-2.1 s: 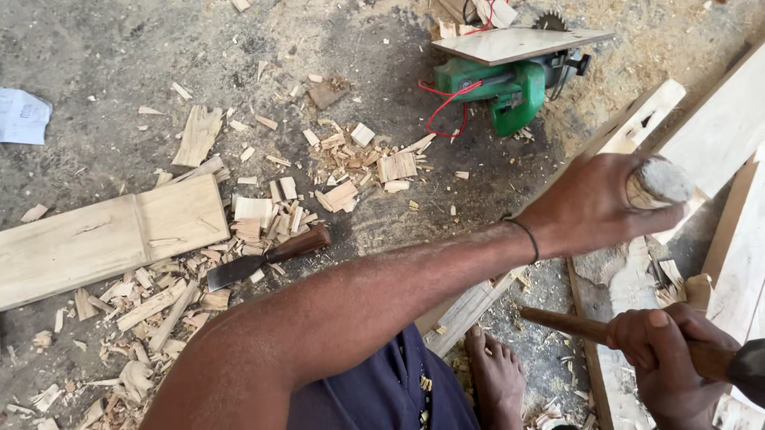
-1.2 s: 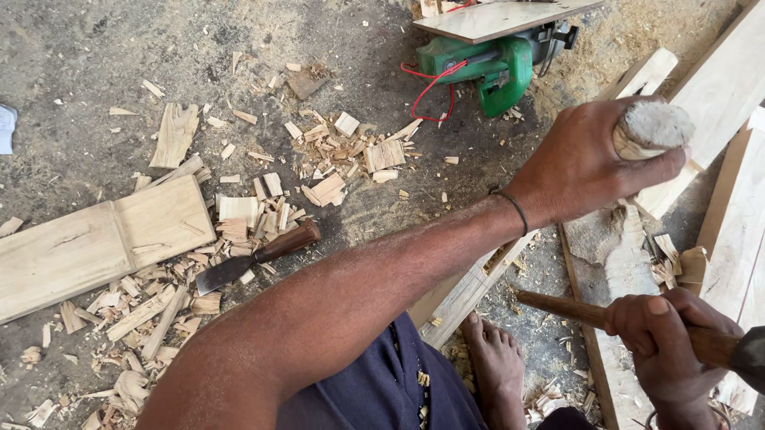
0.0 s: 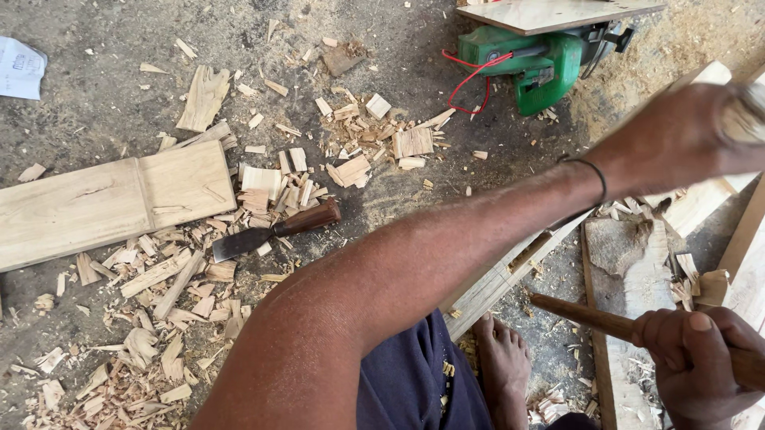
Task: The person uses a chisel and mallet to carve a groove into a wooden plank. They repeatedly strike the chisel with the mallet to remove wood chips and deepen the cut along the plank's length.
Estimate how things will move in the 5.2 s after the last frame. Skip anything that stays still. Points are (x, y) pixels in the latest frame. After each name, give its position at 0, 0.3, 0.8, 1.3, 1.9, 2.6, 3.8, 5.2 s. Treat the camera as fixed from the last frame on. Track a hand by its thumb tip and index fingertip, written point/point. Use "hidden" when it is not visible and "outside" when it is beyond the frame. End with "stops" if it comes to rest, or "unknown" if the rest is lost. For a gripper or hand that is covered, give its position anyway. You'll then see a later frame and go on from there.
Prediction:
chisel with worn pale wooden handle: (739, 117) (756, 172) (737, 194) (720, 207) (706, 218) (676, 218) (566, 279) (641, 161)
wooden-handled mallet with dark metal head: (693, 351) (693, 349) (712, 399) hidden hidden hidden (726, 365) (693, 357)
left hand: outside outside outside (737, 251)/(764, 172) (713, 267)/(741, 202) (685, 262)/(702, 205) (654, 278)/(664, 242) (672, 208)/(669, 161)
right hand: (699, 319)/(689, 351) (696, 321)/(690, 354) (488, 332)/(493, 308) (492, 342)/(492, 311) (493, 342)/(493, 309) (490, 337)/(490, 309) (657, 329)/(665, 364) (689, 316)/(676, 353)

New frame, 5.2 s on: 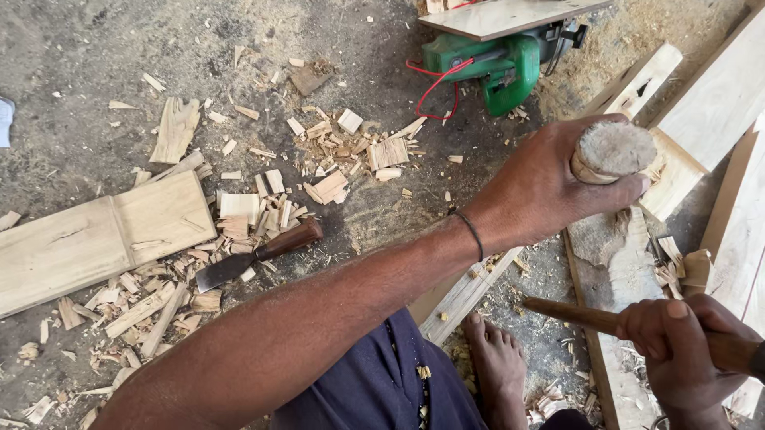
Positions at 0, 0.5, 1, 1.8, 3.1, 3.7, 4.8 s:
chisel with worn pale wooden handle: (607, 153) (607, 155) (615, 160) (642, 173) (630, 180) (617, 141) (623, 167)
wooden-handled mallet with dark metal head: (681, 342) (682, 342) (683, 343) (691, 328) hidden hidden hidden
left hand: (640, 197)/(634, 150) (642, 195)/(637, 154) (649, 201)/(638, 141) (657, 213)/(654, 140) (644, 223)/(659, 150) (637, 186)/(645, 134) (631, 210)/(645, 161)
right hand: (673, 301)/(665, 339) (679, 304)/(669, 340) (660, 307)/(661, 337) (491, 344)/(486, 313) (484, 344)/(491, 306) (487, 344)/(496, 314) (508, 336)/(504, 313)

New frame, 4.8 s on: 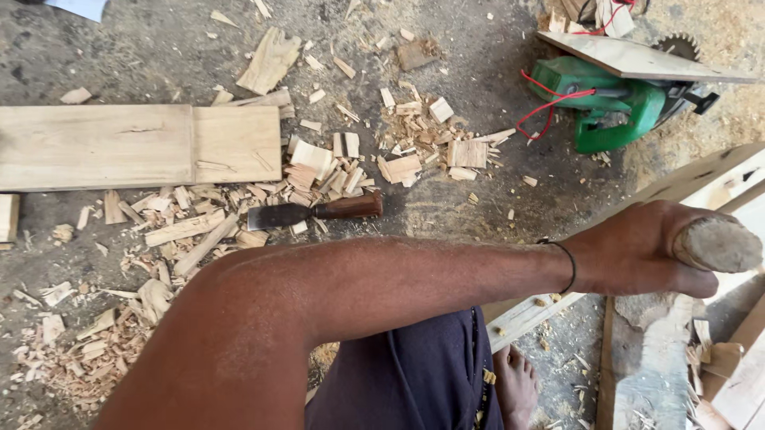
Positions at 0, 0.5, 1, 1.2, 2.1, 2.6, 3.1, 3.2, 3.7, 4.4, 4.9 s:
chisel with worn pale wooden handle: (711, 245) (715, 257) (701, 263) (707, 271) (740, 215) (748, 233) (723, 295) (722, 304) (689, 312) (714, 293) (657, 304)
wooden-handled mallet with dark metal head: hidden hidden hidden (763, 386) (681, 410) (672, 404) (659, 416) outside hidden hidden (700, 341)
left hand: (707, 289)/(735, 247) (702, 299)/(739, 260) (696, 301)/(727, 258) (692, 306)/(718, 275) (723, 262)/(717, 253) (746, 279)/(759, 234) (714, 336)/(755, 280) (716, 344)/outside (691, 347)/(746, 302) (713, 343)/outside (688, 361)/(749, 317)
right hand: (501, 363)/(504, 340) (500, 359)/(504, 337) (492, 356)/(499, 334) (493, 357)/(501, 344) (697, 389)/(689, 416) (688, 389)/(684, 418) (495, 355)/(510, 328) (481, 361)/(491, 333) stops

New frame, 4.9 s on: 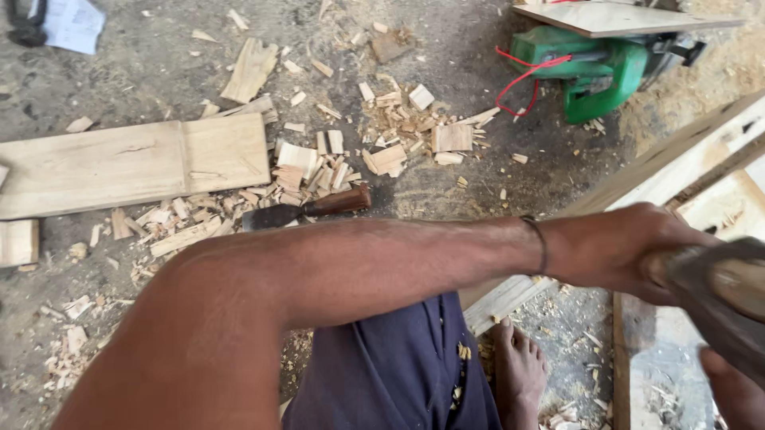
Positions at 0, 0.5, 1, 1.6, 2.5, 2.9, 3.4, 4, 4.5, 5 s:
chisel with worn pale wooden handle: (661, 268) (707, 261) (719, 275) (713, 277) (647, 248) (697, 175) (684, 168) (763, 157) (736, 196) (758, 147)
wooden-handled mallet with dark metal head: (729, 308) hidden hidden hidden outside (736, 406) (761, 407) (727, 375) (698, 375) (692, 379)
left hand: (699, 324)/(761, 272) (710, 317)/(757, 255) (722, 327)/outside (703, 315)/outside (659, 283)/(698, 242) (721, 209)/(706, 205) (690, 194)/(652, 201) outside/(755, 170) (732, 235)/(735, 190) (758, 194)/(760, 163)
right hand: (502, 349)/(506, 322) (498, 351)/(504, 324) (499, 348)/(504, 321) (501, 346)/(508, 321) (655, 340)/(670, 297) (677, 359)/(671, 371) (696, 340)/(680, 368) (750, 356)/(731, 390) (764, 364)/(736, 413) (759, 373)/(728, 415)

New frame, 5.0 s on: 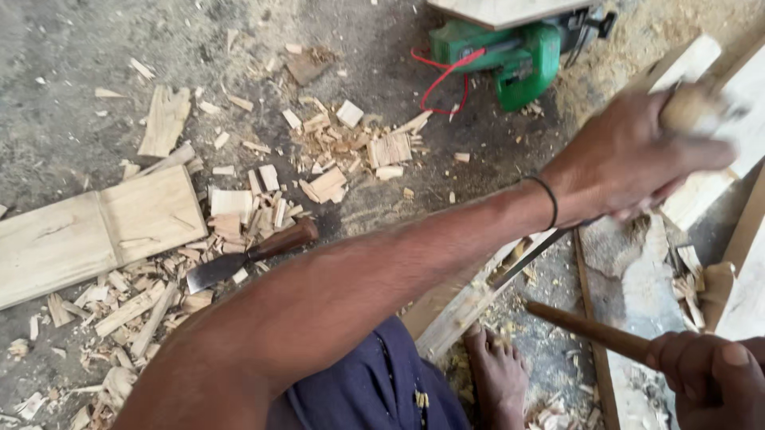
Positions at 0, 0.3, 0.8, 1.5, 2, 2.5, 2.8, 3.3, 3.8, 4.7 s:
chisel with worn pale wooden handle: (688, 113) (686, 119) (666, 144) (724, 111) (656, 143) (655, 89) (645, 176) (665, 200) (666, 188) (656, 191)
wooden-handled mallet with dark metal head: (669, 360) (660, 356) (665, 347) (663, 348) (664, 349) (656, 347) (650, 333) (654, 334) (654, 333) (707, 374)
left hand: (696, 165)/(695, 127) (732, 164)/(708, 111) (693, 177)/(679, 137) (751, 153)/(729, 107) (677, 178)/(658, 159) (709, 120)/(672, 102) (680, 222)/(668, 146) (688, 259)/(694, 188) (695, 254)/(685, 152) (682, 245)/(661, 161)
right hand: (732, 345)/(710, 392) (731, 343)/(709, 387) (727, 330)/(705, 378) (723, 335)/(705, 386) (735, 332)/(713, 381) (722, 327)/(700, 370) (710, 309)/(691, 359) (718, 313)/(694, 355) (715, 318)/(700, 353) (500, 357)/(495, 316)

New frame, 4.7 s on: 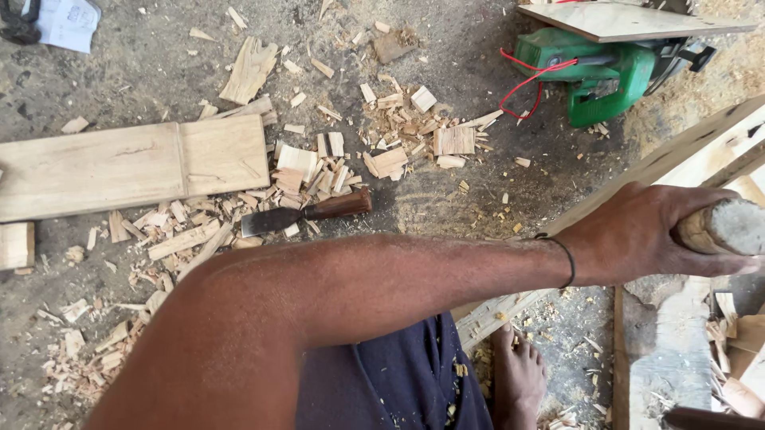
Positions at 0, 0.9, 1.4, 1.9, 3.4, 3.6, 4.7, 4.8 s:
chisel with worn pale wooden handle: (720, 228) (681, 255) (736, 237) (764, 251) (736, 236) (734, 236) (719, 222) (719, 221)
wooden-handled mallet with dark metal head: (717, 422) (697, 399) (683, 382) outside (692, 372) (678, 370) stops
left hand: (739, 283)/(728, 201) (703, 277)/(709, 243) (733, 273)/(743, 215) (764, 296)/outside (736, 296)/(730, 261) (727, 288)/(737, 237) (747, 255)/(726, 221) (750, 270)/(741, 225)
right hand: (507, 367)/(510, 327) (712, 330)/(725, 330) (722, 370)/(714, 404) (499, 362)/(503, 332) (492, 353)/(498, 321) (495, 358)/(499, 319) (506, 371)/(512, 329) (504, 366)/(513, 329)

